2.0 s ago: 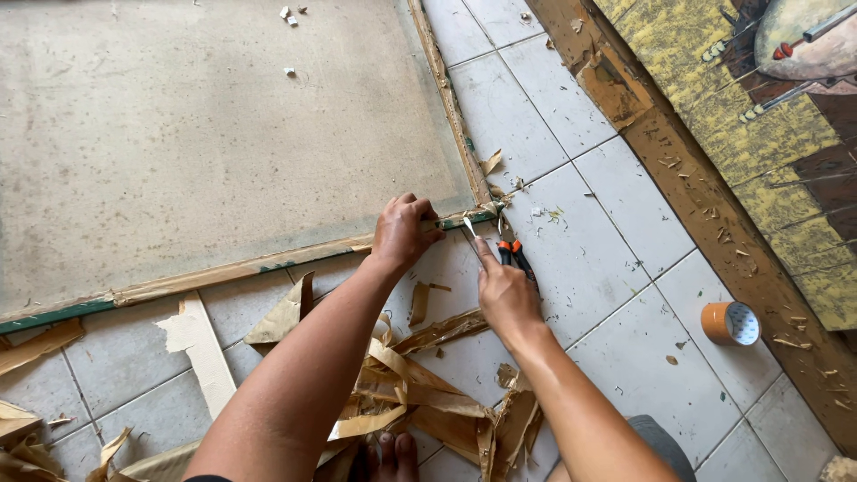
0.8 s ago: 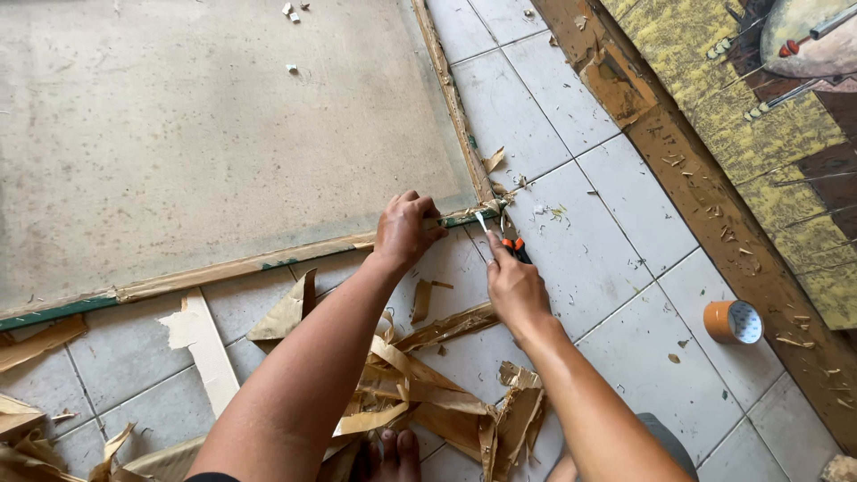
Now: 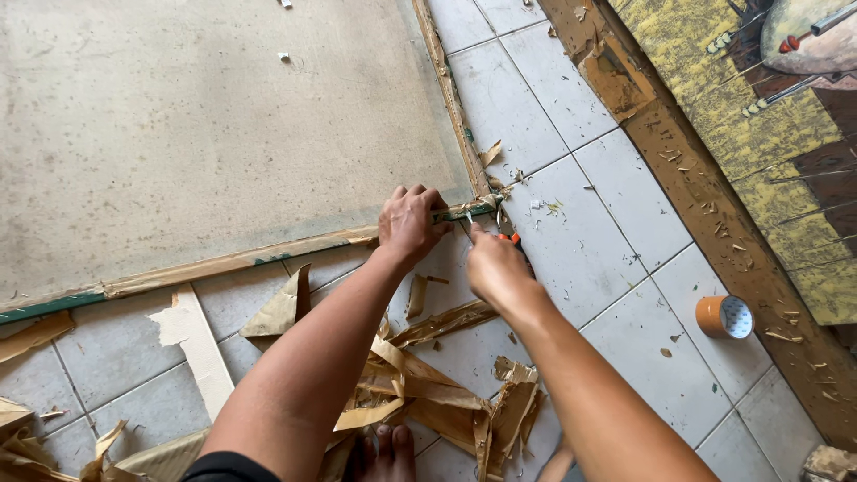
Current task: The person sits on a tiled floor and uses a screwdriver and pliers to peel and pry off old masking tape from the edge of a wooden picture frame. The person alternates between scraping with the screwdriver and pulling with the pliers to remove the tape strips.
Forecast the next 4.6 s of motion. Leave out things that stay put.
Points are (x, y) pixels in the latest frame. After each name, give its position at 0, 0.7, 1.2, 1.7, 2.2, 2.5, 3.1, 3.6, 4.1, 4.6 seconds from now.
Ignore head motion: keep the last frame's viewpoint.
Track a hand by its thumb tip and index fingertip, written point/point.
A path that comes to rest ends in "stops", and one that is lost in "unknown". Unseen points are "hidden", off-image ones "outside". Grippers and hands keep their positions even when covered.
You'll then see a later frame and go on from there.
red-handled screwdriver: (473, 226) (467, 236) (468, 247) (460, 222) (508, 240) (503, 244) (476, 291) stops
orange and black pliers: (513, 240) (513, 240) (513, 240) (513, 240) (513, 240) (513, 240) (520, 247) (537, 237) (525, 241) (517, 258)
wooden picture frame with canvas: (221, 129) (215, 129) (217, 131) (209, 135) (219, 112) (220, 118) (232, 112) (232, 115) (230, 119) (230, 122)
left hand: (448, 229)/(441, 212) (445, 222)/(437, 208) (445, 220)/(437, 208) (442, 225)/(432, 210) (443, 241)/(436, 221) (443, 243)/(446, 203) (445, 241)/(445, 219) (447, 240)/(452, 198) stops
right hand: (478, 250)/(476, 228) (463, 235)/(472, 224) (470, 231)/(461, 224) (445, 248)/(454, 221) (508, 238)/(517, 218) (498, 263)/(509, 229) (509, 288)/(518, 276) (522, 257)/(540, 257) (523, 247)/(537, 271) (508, 261)/(519, 293)

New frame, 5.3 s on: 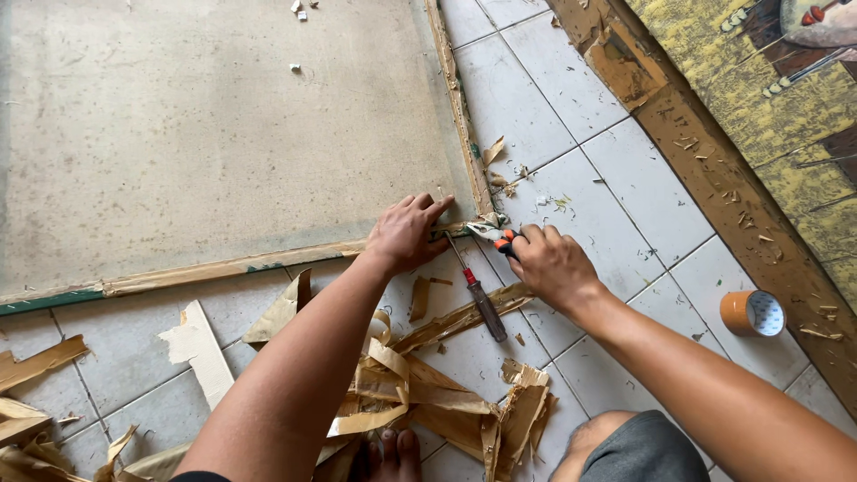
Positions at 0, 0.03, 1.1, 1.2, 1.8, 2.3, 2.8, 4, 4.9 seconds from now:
orange and black pliers: (505, 241) (505, 241) (502, 242) (503, 246) (503, 245) (509, 247) (502, 242) (497, 260) (492, 238)
right hand: (513, 260)/(525, 254) (510, 259)/(524, 258) (511, 262)/(524, 258) (504, 260)/(519, 265) (509, 263)/(524, 257) (516, 266)/(528, 268) (520, 254)/(529, 255) (499, 232)/(506, 271) (499, 252)/(516, 244)

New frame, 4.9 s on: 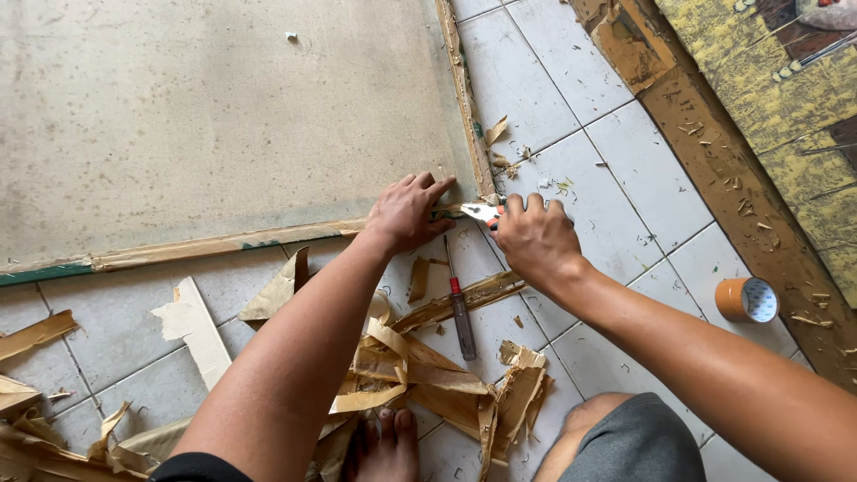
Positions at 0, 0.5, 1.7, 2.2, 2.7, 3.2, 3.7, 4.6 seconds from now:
red-handled screwdriver: (459, 305) (459, 305) (459, 305) (459, 305) (459, 305) (459, 305) (459, 305) (513, 223)
orange and black pliers: (495, 218) (506, 237) (495, 247) (497, 218) (513, 283) stops
left hand: (451, 225)/(453, 179) (451, 226)/(454, 179) (450, 226)/(453, 179) (452, 226)/(453, 191) (452, 225)/(453, 191) (448, 225)/(452, 191) (452, 220)/(453, 199) (463, 200)/(460, 199)
right hand: (501, 234)/(518, 226) (492, 213)/(501, 241) (492, 211)/(518, 250) (503, 239)/(518, 229) (495, 212)/(505, 213) (478, 217)/(471, 211) (481, 196)/(483, 193) (516, 246)/(520, 248)

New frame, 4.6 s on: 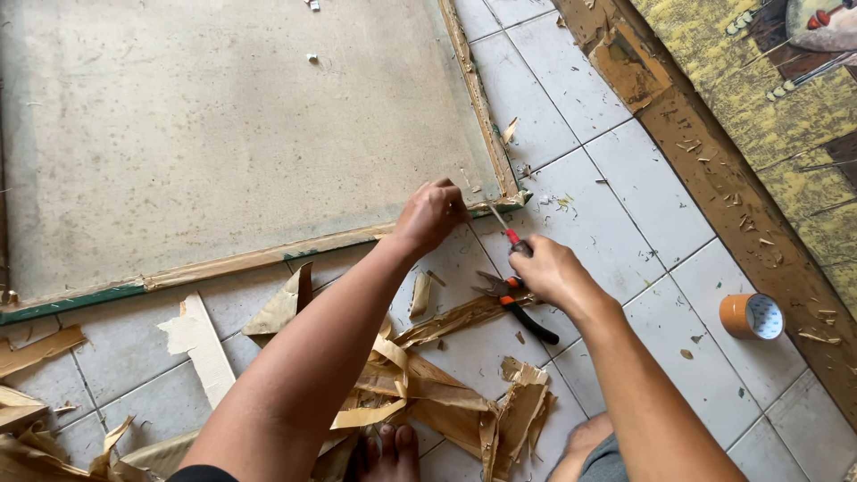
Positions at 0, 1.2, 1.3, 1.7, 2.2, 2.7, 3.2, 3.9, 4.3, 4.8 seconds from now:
red-handled screwdriver: (514, 240) (468, 237) (466, 234) (466, 253) (501, 263) (486, 244) (482, 249) (472, 270) (464, 288) (464, 288)
orange and black pliers: (514, 297) (514, 297) (514, 297) (514, 297) (514, 297) (514, 297) (514, 297) (514, 297) (507, 286) (506, 227)
wooden picture frame with canvas: (246, 134) (244, 139) (245, 140) (247, 145) (240, 146) (242, 145) (245, 146) stops
left hand: (465, 217)/(462, 217) (450, 230)/(443, 215) stops
right hand: (517, 263)/(521, 264) (454, 257)/(461, 234) (445, 257)/(455, 234) (459, 239)/(472, 226) (533, 231)/(519, 226) (483, 248)/(485, 247) (478, 254)/(474, 255) (471, 284)/(477, 268) (519, 301)/(515, 301) (513, 244)/(526, 238)

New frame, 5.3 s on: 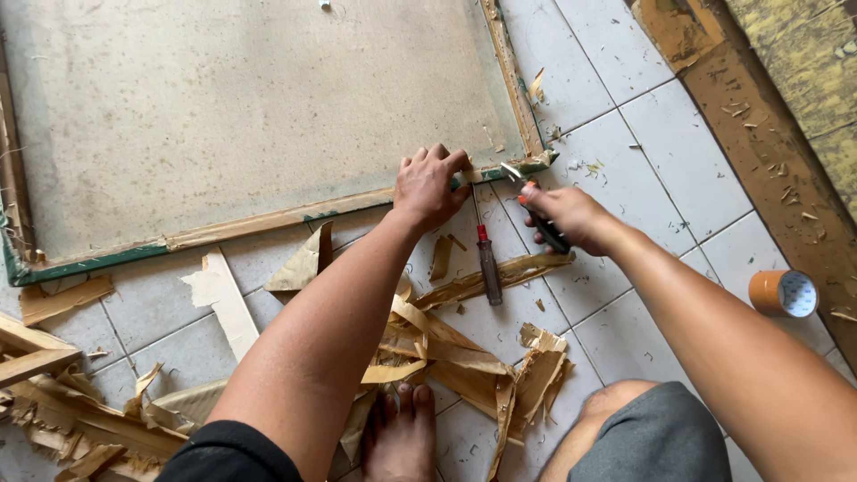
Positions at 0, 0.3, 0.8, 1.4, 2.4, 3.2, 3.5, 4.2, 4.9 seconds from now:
red-handled screwdriver: (486, 252) (486, 252) (483, 249) (484, 215) (498, 214) (524, 217) (526, 208) (519, 191) (511, 203)
orange and black pliers: (534, 202) (525, 221) (546, 234) (546, 234) (546, 234) (546, 234) (546, 234) (546, 234) hidden
wooden picture frame with canvas: (264, 103) (265, 105) (259, 96) (266, 99) (263, 103) (287, 115) stops
left hand: (467, 191)/(464, 173) (467, 191)/(465, 172) (436, 195)/(439, 174) (436, 198)/(429, 181) (437, 199)/(430, 182) (472, 198)/(468, 183) stops
right hand: (518, 188)/(523, 213) (530, 195)/(532, 235) (470, 257)/(484, 231) (485, 243)/(484, 209) (492, 239)/(500, 208) (530, 229)/(527, 204) (526, 217)/(524, 195) (528, 204)/(518, 192) (512, 203)/(516, 196)

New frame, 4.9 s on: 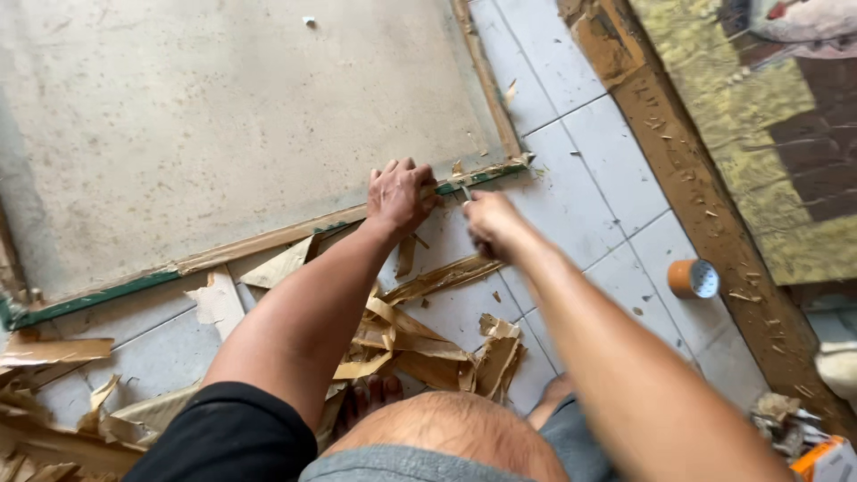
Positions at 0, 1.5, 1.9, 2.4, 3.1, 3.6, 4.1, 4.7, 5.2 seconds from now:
red-handled screwdriver: (470, 204) (459, 255) stops
orange and black pliers: hidden (496, 224) (508, 183) (497, 181) (496, 207) (495, 208) (484, 217) (491, 197) (494, 207)
right hand: (471, 204)/(474, 197) (503, 255)/(507, 239) (501, 201)/(520, 199) (497, 197)/(515, 187) (485, 180)/(508, 220) (499, 186)/(511, 218) (490, 193)/(495, 228) (487, 216)/(503, 214) (497, 184)/(497, 215)

